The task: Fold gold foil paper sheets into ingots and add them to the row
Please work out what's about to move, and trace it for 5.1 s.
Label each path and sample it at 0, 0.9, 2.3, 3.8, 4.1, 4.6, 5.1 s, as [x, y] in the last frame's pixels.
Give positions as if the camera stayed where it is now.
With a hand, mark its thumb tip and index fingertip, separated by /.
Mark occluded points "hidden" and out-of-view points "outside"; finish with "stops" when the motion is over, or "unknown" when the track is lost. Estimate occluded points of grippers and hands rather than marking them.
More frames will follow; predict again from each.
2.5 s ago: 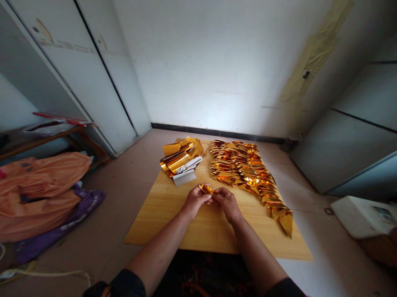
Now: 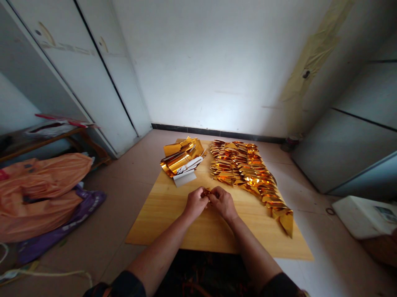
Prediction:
folded gold foil ingot: [208, 193] [210, 196] [209, 191] [243, 167] [251, 157] [244, 156] [241, 152]
left hand: [208, 198]/[209, 195] [211, 192]/[208, 200] [207, 188]/[204, 192] [211, 191]/[210, 193] [210, 196]/[211, 198] stops
right hand: [211, 194]/[211, 196] [212, 193]/[214, 201] [215, 195]/[216, 196] [242, 168]/[242, 169] [250, 160]/[249, 160] [242, 159]/[241, 159] [240, 157]/[239, 157]

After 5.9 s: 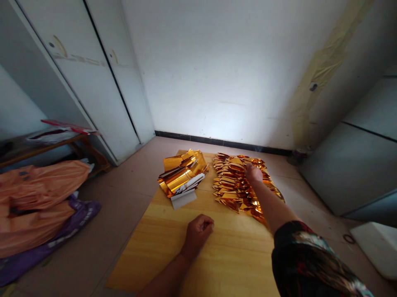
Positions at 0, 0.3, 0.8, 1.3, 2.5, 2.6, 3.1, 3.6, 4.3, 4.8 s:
gold foil sheet with white back: [178, 181] [178, 181] [177, 180] [178, 181] [222, 232] [225, 242] [209, 245] [205, 246] [201, 247] [205, 253]
left hand: [212, 225]/[213, 225] [212, 225]/[213, 226] [176, 190]/[177, 186] [177, 189]/[176, 193] [213, 240]/[221, 246] [226, 244]/[229, 252] [220, 272]/[226, 293] [214, 258]/[220, 270] [212, 252]/[221, 253] [198, 242]/[206, 238]
right hand: [246, 169]/[246, 169] [240, 173]/[239, 173] [223, 227]/[224, 233] [220, 227]/[221, 232] [226, 264]/[220, 250] [221, 265]/[214, 249] [236, 248]/[228, 213] [225, 261]/[219, 237] [220, 278]/[216, 277] [222, 268]/[218, 270]

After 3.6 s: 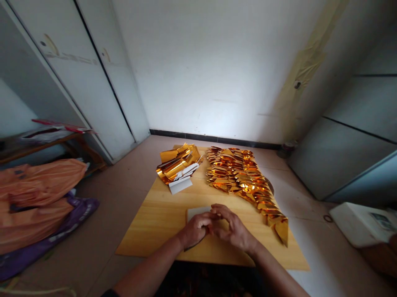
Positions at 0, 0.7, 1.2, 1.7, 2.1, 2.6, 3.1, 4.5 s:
gold foil sheet with white back: [198, 219] [196, 222] [199, 226] [199, 215] [199, 217] [201, 216] [203, 216] [209, 209]
left hand: [207, 231]/[212, 238] [206, 227]/[213, 227] [193, 221]/[200, 217] [192, 214]/[197, 205] [191, 219]/[198, 219] [197, 225]/[203, 223] [198, 225]/[203, 225] [199, 213]/[205, 216]
right hand: [216, 231]/[210, 213] [212, 244]/[209, 244] [213, 237]/[210, 239] [208, 207]/[209, 211] [209, 212]/[209, 212] [212, 210]/[210, 211] [211, 206]/[212, 206] [218, 218]/[214, 217]

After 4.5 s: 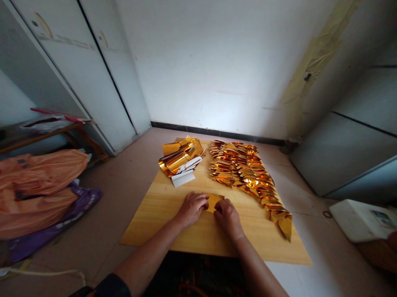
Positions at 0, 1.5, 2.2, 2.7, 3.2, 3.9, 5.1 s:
left hand: [201, 206]/[208, 209] [203, 194]/[209, 187] [204, 194]/[210, 188] [203, 195]/[209, 188] [205, 195]/[206, 198] [204, 197]/[207, 197] [204, 199]/[207, 190]
right hand: [220, 211]/[217, 210] [219, 194]/[219, 196] [219, 193]/[220, 195] [219, 193]/[220, 194] [219, 194]/[219, 196] [219, 200]/[219, 197] [223, 196]/[219, 193]

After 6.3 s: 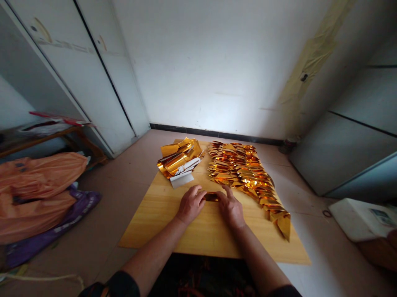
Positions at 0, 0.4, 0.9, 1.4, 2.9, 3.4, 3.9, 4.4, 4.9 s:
left hand: [201, 199]/[207, 192] [202, 199]/[206, 198] [205, 204]/[206, 206] [204, 202]/[204, 208] [202, 198]/[202, 198] [203, 199]/[202, 200] [202, 200]/[201, 200] [198, 200]/[202, 200] [199, 201]/[202, 195]
right hand: [222, 199]/[216, 193] [221, 199]/[217, 197] [222, 203]/[219, 205] [220, 200]/[219, 203] [218, 197]/[216, 199] [214, 199]/[216, 200] [216, 201]/[217, 200] [225, 200]/[219, 199] [222, 199]/[219, 199]

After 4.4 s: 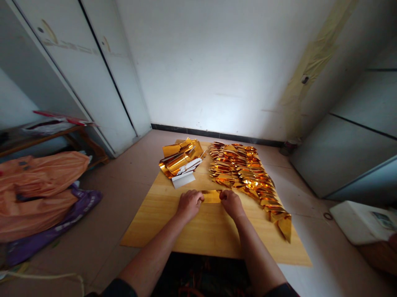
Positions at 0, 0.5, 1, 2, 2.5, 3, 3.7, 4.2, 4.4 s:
gold foil sheet with white back: [212, 196] [211, 197] [211, 199] [212, 200] [212, 202] [211, 206] stops
left hand: [199, 200]/[203, 201] [200, 202]/[203, 195] [198, 204]/[202, 205] [200, 205]/[203, 199] [197, 206]/[205, 206] [196, 207]/[205, 205] [202, 205]/[205, 192] stops
right hand: [226, 201]/[220, 200] [223, 199]/[220, 199] [224, 206]/[220, 207] [223, 206]/[220, 202] [223, 209]/[219, 209] [227, 210]/[219, 209] [222, 206]/[221, 190] [222, 205]/[218, 199] [218, 200]/[216, 194]

